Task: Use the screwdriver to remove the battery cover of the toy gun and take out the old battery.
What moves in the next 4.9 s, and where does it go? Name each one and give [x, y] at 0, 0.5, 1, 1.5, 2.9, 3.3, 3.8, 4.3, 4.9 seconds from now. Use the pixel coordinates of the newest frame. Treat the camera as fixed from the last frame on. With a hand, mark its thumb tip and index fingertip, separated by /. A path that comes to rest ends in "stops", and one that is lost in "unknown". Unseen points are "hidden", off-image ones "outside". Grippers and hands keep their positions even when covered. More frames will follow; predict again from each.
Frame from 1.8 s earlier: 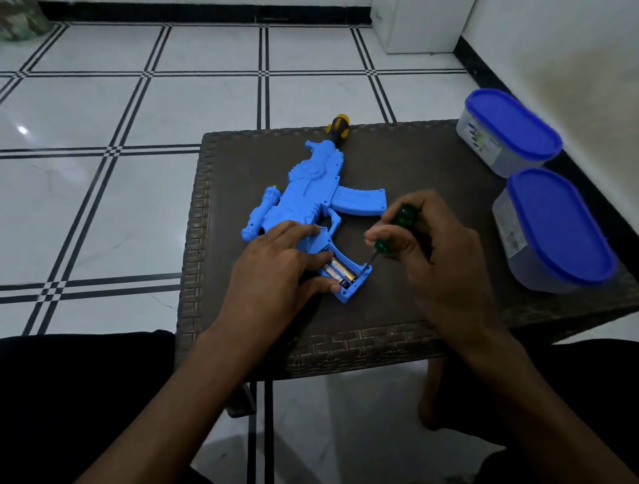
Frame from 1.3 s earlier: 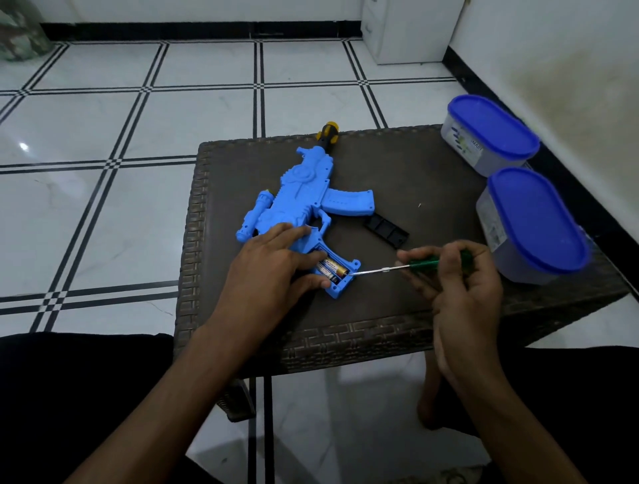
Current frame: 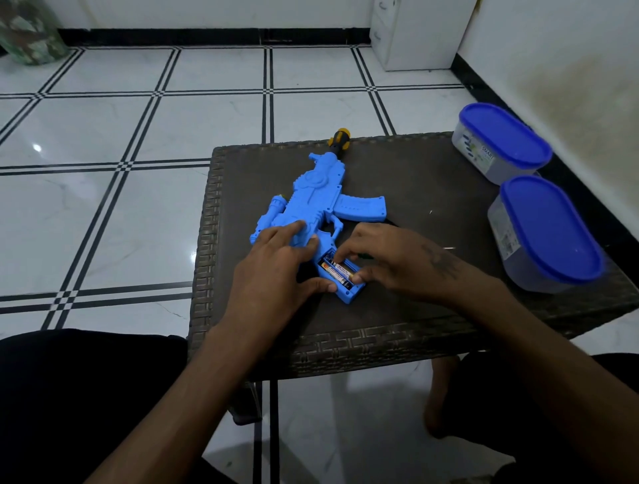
green-handled screwdriver: hidden hidden hidden [434, 224] [385, 247] [424, 239] hidden hidden [452, 220]
gold and black battery: [342, 269] [342, 268] [353, 266] [413, 220] hidden hidden [410, 229] stops
gold and black battery: [336, 274] [336, 274] [336, 274] [336, 274] [336, 274] [336, 274] [337, 272] [330, 262] [427, 222]
left hand: [335, 286]/[317, 237] [335, 285]/[319, 235] [336, 286]/[318, 238] [339, 284]/[327, 236] [336, 279]/[337, 255] [337, 281]/[336, 246] [328, 278]/[318, 239] [328, 273]/[320, 236] [326, 277]/[276, 206]
right hand: [352, 278]/[336, 258] [356, 272]/[339, 260] [338, 270]/[339, 264] [417, 222]/[423, 215] [367, 245]/[382, 233] [412, 221]/[411, 215] [348, 287]/[341, 257] [336, 252]/[334, 255] [428, 221]/[438, 215]

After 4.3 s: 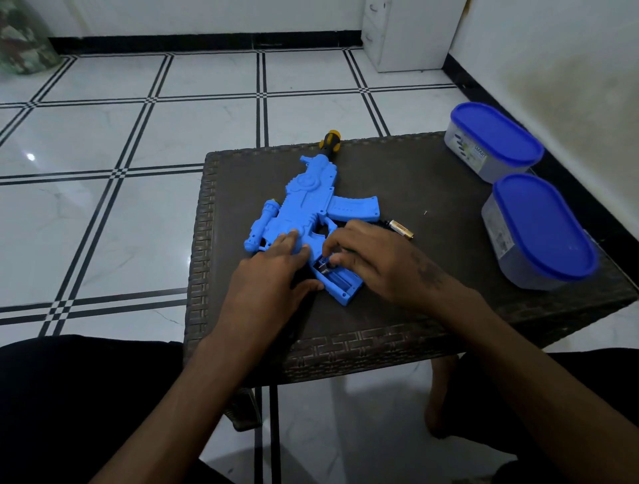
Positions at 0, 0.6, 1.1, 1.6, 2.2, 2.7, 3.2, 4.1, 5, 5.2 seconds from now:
blue toy gun: [303, 210] [303, 212] [306, 192] [303, 191] [306, 210] [307, 209] [307, 209] [304, 209] [298, 200] [291, 208]
green-handled screwdriver: hidden [446, 220] [430, 218] [390, 226] [364, 237] [348, 222] [386, 201] [442, 227] [468, 281] [459, 245]
gold and black battery: [324, 264] [421, 222] [411, 224] hidden hidden [417, 231] stops
gold and black battery: hidden hidden hidden [331, 273] [331, 273] [331, 273] [331, 274] [426, 250] [424, 260] [424, 260]
left hand: [322, 276]/[314, 239] [321, 280]/[270, 210] [313, 267]/[274, 189] [310, 267]/[272, 194] [321, 275]/[277, 218] [337, 278]/[319, 251] [305, 269]/[321, 256] [303, 270]/[290, 227] [351, 226]/[347, 215] [382, 189]/[382, 185]
right hand: [330, 255]/[328, 258] [422, 221]/[432, 215] [419, 217]/[418, 216] [399, 194]/[388, 208] [370, 221]/[364, 224] [353, 189]/[344, 207] [368, 207]/[377, 221] [422, 257]/[435, 234] [449, 233]/[451, 213] [463, 182]/[468, 173]

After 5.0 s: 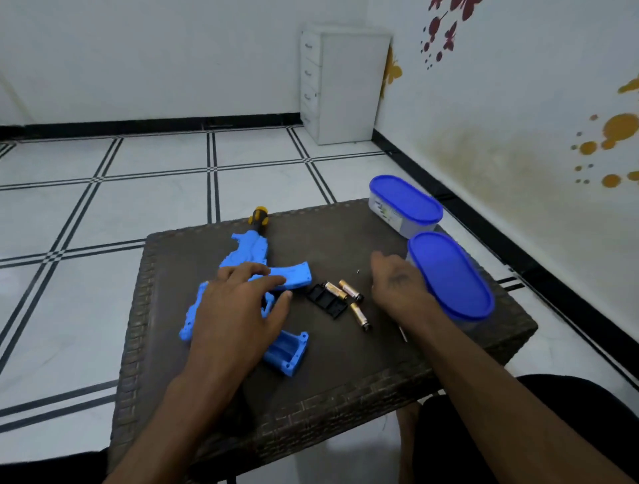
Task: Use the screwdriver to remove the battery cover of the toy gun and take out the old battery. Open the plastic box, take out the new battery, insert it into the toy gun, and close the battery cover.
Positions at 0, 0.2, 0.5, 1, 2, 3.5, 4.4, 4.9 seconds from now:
blue toy gun: [240, 271] [230, 285] stops
green-handled screwdriver: [401, 330] [408, 289] stops
plastic box with blue lid: [404, 207] [404, 207] [397, 202] [376, 215] [382, 209] [388, 209] stops
clear plastic box: [447, 286] [447, 286] [447, 286] [447, 286] [447, 286] [448, 291] [444, 282] [458, 277]
blue oval lid: [450, 274] [450, 274] [450, 274] [450, 274] [450, 274] [450, 272] [442, 262] [451, 251]
left hand: [284, 295]/[281, 284] [309, 258]/[310, 253] [340, 231]/[340, 229] [330, 223]/[331, 226] [346, 239]/[347, 237] [432, 285]/[429, 294] [488, 304]/[404, 250] [504, 283]/[416, 247]
right hand: [379, 287]/[378, 269] [382, 243]/[385, 234] [397, 214]/[419, 189] [395, 228]/[390, 196] [384, 225]/[404, 201] [452, 249]/[468, 254] [431, 246]/[456, 242] [470, 216]/[467, 229]

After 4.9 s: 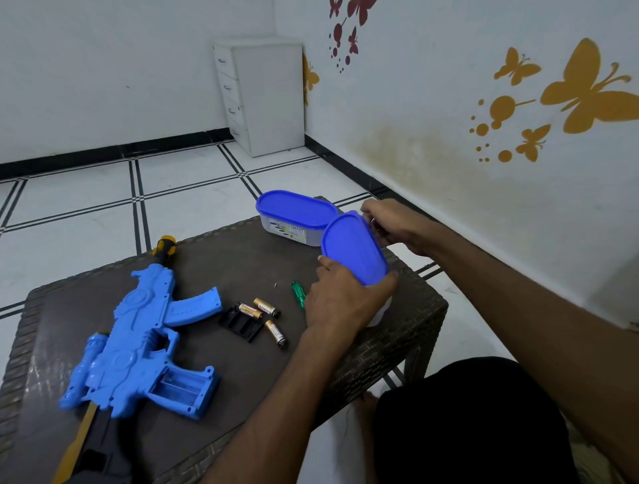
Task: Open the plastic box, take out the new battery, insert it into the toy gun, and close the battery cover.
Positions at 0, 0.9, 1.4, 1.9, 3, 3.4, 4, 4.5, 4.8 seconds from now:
blue toy gun: [135, 331] [135, 331] [135, 331] [135, 331] [135, 331] [135, 331] [149, 316] [140, 322] [138, 321]
white battery: hidden [359, 275] [359, 275] [359, 275] [318, 287] [300, 271] [27, 448] [45, 454] [50, 450]
clear plastic box: [361, 274] [378, 264] [360, 280] [357, 289] [343, 290] stops
blue oval lid: [353, 250] [340, 286] [354, 311] [354, 320] [343, 315] stops
left hand: [398, 272]/[322, 251] [331, 298]/[334, 272] [329, 318]/[352, 318] [328, 315]/[350, 327] [271, 298]/[284, 290] [204, 303]/[213, 296] [155, 361]/[143, 323] stops
right hand: [367, 212]/[365, 225] [398, 249]/[391, 251] [369, 262]/[367, 255] [366, 274]/[364, 266] [332, 284]/[332, 261] [328, 259]/[321, 247] [172, 376]/[175, 353] [174, 398]/[164, 392] [178, 383]/[161, 376]

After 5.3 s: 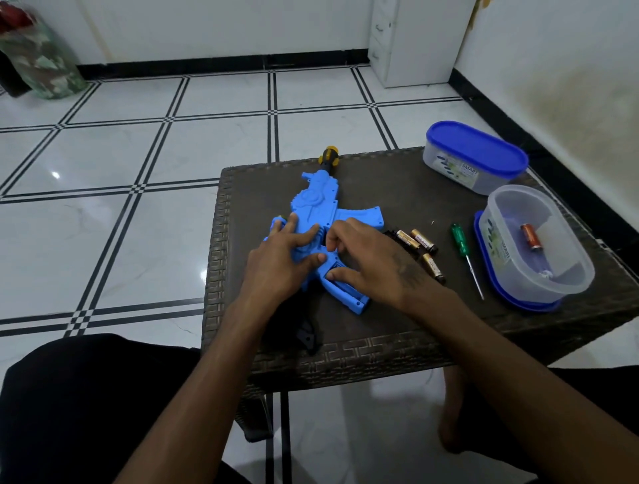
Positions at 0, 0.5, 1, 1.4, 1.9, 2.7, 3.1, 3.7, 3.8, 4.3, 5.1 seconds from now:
white battery: [545, 273] [545, 273] [521, 243] [500, 216] [366, 272] [356, 259] [356, 279] [360, 288] [358, 280] [342, 286] [343, 287]
left hand: [323, 254]/[317, 220] [368, 245]/[367, 221] [503, 272]/[513, 252] [403, 229]/[404, 214] [310, 258]/[303, 226] [311, 258]/[304, 225] [310, 257]/[302, 224] [310, 258]/[302, 225] [310, 258]/[302, 225] [310, 258]/[301, 225] [313, 259]/[306, 227]
right hand: [325, 276]/[332, 251] [542, 241]/[522, 230] [525, 275]/[531, 269] [504, 220]/[504, 208] [374, 274]/[367, 263] [356, 267]/[350, 245] [348, 289]/[360, 269] [360, 291]/[345, 271] [358, 283]/[332, 252] [335, 277]/[324, 269] [375, 254]/[358, 251]

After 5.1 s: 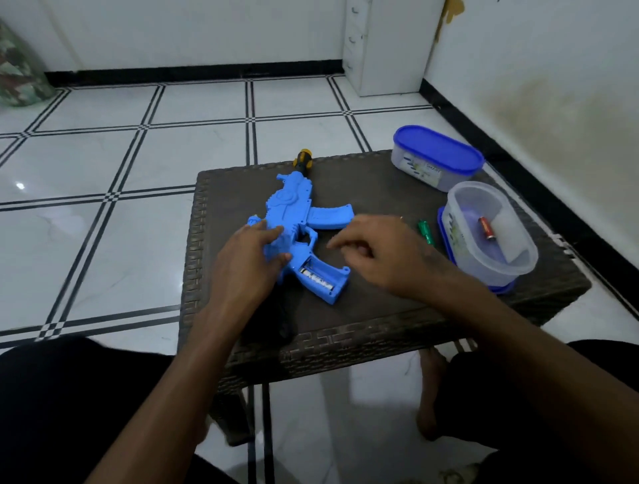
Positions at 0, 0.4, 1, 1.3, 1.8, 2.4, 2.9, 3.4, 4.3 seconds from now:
red battery: [486, 229] [486, 229] [468, 223] [429, 193] [331, 269] [318, 270] [322, 271] [321, 270] [321, 276]
left hand: [289, 254]/[281, 224] [434, 250]/[447, 220] [441, 245]/[457, 229] [340, 234]/[349, 219] [290, 254]/[280, 226] [292, 253]/[281, 224] [291, 252]/[280, 223] [292, 253]/[281, 224] [297, 254]/[286, 226]
right hand: [344, 245]/[329, 243] [493, 225]/[489, 212] [466, 217]/[473, 211] [435, 204]/[419, 182] [337, 278]/[335, 268] [318, 282]/[330, 258] [329, 283]/[322, 264] [329, 283]/[324, 265] [362, 253]/[366, 240]

